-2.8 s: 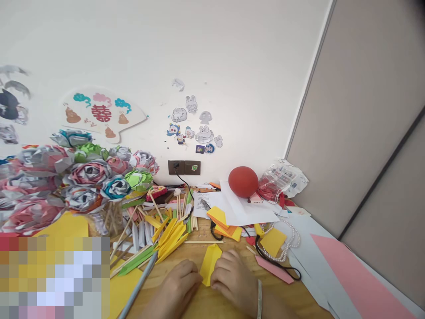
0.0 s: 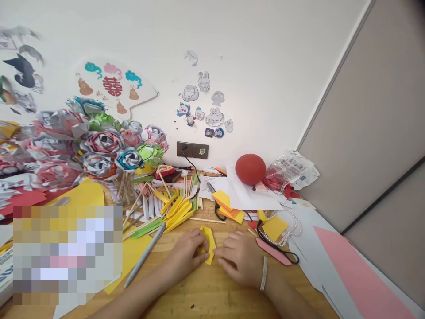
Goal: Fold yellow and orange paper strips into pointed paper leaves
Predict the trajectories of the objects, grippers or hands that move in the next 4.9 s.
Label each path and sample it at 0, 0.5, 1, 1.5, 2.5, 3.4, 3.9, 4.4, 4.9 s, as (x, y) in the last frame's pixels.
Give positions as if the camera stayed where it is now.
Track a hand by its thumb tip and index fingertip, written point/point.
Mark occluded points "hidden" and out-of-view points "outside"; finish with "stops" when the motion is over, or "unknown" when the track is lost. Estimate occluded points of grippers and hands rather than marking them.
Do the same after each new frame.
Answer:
yellow folded paper leaf: (209, 244) (206, 246) (210, 245) (209, 243) (207, 238) (203, 248) (204, 255) (207, 246) (207, 245)
left hand: (203, 254)/(205, 254) (195, 237)/(203, 235) (198, 244)/(197, 252) (196, 241)/(195, 251) (195, 252)/(207, 248) (195, 255)/(200, 242) (202, 274)/(210, 240) (195, 246)/(197, 249) (197, 246)/(197, 249)
right hand: (218, 262)/(213, 259) (210, 274)/(212, 269) (218, 256)/(223, 253) (220, 248)/(221, 250) (218, 253)/(208, 249) (200, 283)/(196, 276) (213, 253)/(207, 240) (217, 249)/(217, 250) (218, 244)/(219, 249)

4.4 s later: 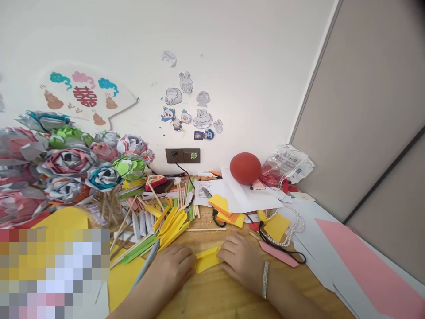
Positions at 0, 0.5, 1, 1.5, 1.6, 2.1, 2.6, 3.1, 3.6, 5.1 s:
yellow folded paper leaf: (207, 259) (207, 258) (208, 255) (206, 255) (206, 255) (208, 255) (207, 254) (210, 252) (213, 251) (203, 237)
left hand: (194, 262)/(197, 264) (196, 261)/(197, 264) (195, 259)/(194, 268) (193, 257)/(193, 263) (193, 257)/(193, 263) (192, 257)/(193, 256) (198, 258)/(197, 267) (195, 249)/(191, 256) (211, 279)/(215, 253) (177, 248)/(182, 251)
right hand: (219, 260)/(219, 260) (219, 254)/(221, 260) (220, 257)/(222, 259) (215, 255)/(215, 254) (208, 258)/(210, 256) (229, 261)/(220, 263) (216, 254)/(218, 259) (220, 244)/(226, 248) (219, 261)/(214, 249) (218, 229)/(217, 236)

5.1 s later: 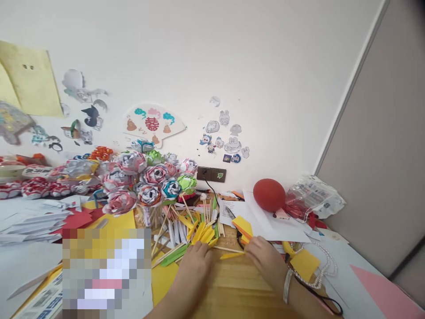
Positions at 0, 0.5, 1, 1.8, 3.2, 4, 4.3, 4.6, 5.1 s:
yellow folded paper leaf: (232, 255) (197, 225) stops
yellow paper strip: hidden hidden (240, 222) hidden (237, 282) (241, 281) (244, 284) (244, 281) (243, 278)
left hand: (207, 261)/(210, 265) (198, 247)/(202, 240) (199, 252)/(209, 239) (208, 268)/(218, 250) (233, 312)/(243, 293) (229, 315)/(245, 295) (231, 314)/(244, 294) (231, 311)/(244, 292) (231, 296)/(235, 277)
right hand: (245, 250)/(243, 257) (231, 223)/(228, 221) (250, 230)/(245, 233) unknown

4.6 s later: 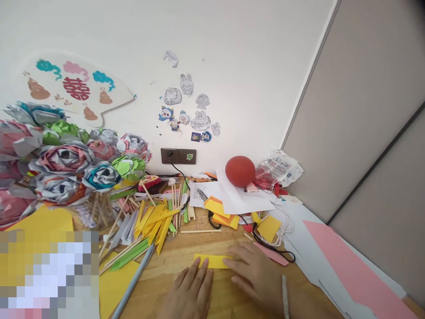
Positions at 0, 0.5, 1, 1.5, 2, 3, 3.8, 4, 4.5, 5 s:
yellow paper strip: (213, 261) (213, 258) (203, 274) (205, 268) (207, 269) (207, 267) stops
left hand: (200, 293)/(213, 271) (200, 280)/(204, 261) (200, 270)/(200, 280) (204, 285)/(211, 279) unknown
right hand: (234, 277)/(225, 268) (221, 266)/(224, 255) (217, 277)/(208, 269) (216, 274)/(215, 280) (215, 281)/(219, 287) (211, 282)/(213, 278) (213, 271)/(216, 276) (214, 292)/(212, 292) (216, 315)/(208, 300) (215, 317)/(205, 300)

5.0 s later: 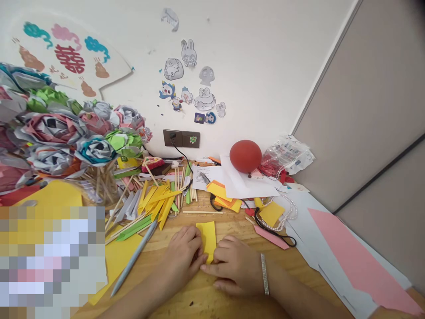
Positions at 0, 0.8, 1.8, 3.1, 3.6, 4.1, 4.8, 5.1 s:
left hand: (203, 254)/(201, 258) (202, 254)/(199, 254) (191, 248)/(197, 246) (197, 249)/(199, 255) (203, 263)/(202, 271) (201, 255)/(199, 259) (204, 254)/(204, 261) (207, 255)/(204, 260)
right hand: (212, 287)/(203, 272) (219, 266)/(222, 267) (213, 266)/(212, 258) (211, 262)/(211, 255) (215, 259)/(216, 258) (210, 257)/(212, 251) (211, 263)/(214, 257) (211, 260)/(214, 257)

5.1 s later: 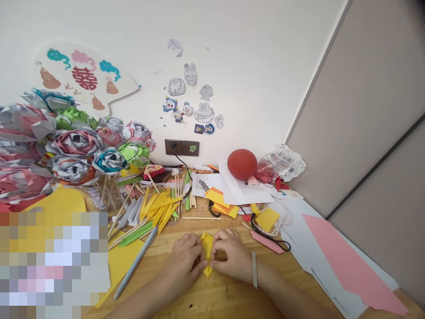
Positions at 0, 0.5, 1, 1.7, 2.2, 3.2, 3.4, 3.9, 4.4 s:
yellow paper strip: (207, 253) (208, 252) (209, 251) (209, 253) (206, 251) (211, 260) (210, 254) (208, 247) (206, 243)
left hand: (205, 260)/(203, 265) (205, 260)/(203, 263) (204, 260)/(201, 264) (206, 261)/(200, 262) (200, 256)/(193, 253) (198, 258)/(203, 269) (202, 259)/(198, 269) (199, 259)/(193, 269) (195, 249)/(193, 258)
right hand: (209, 265)/(212, 262) (212, 265)/(211, 266) (215, 287)/(207, 279) (222, 271)/(211, 272) (216, 286)/(205, 282) (222, 269)/(226, 259) (221, 268)/(223, 254) (213, 261)/(216, 250) (216, 248)/(217, 248)

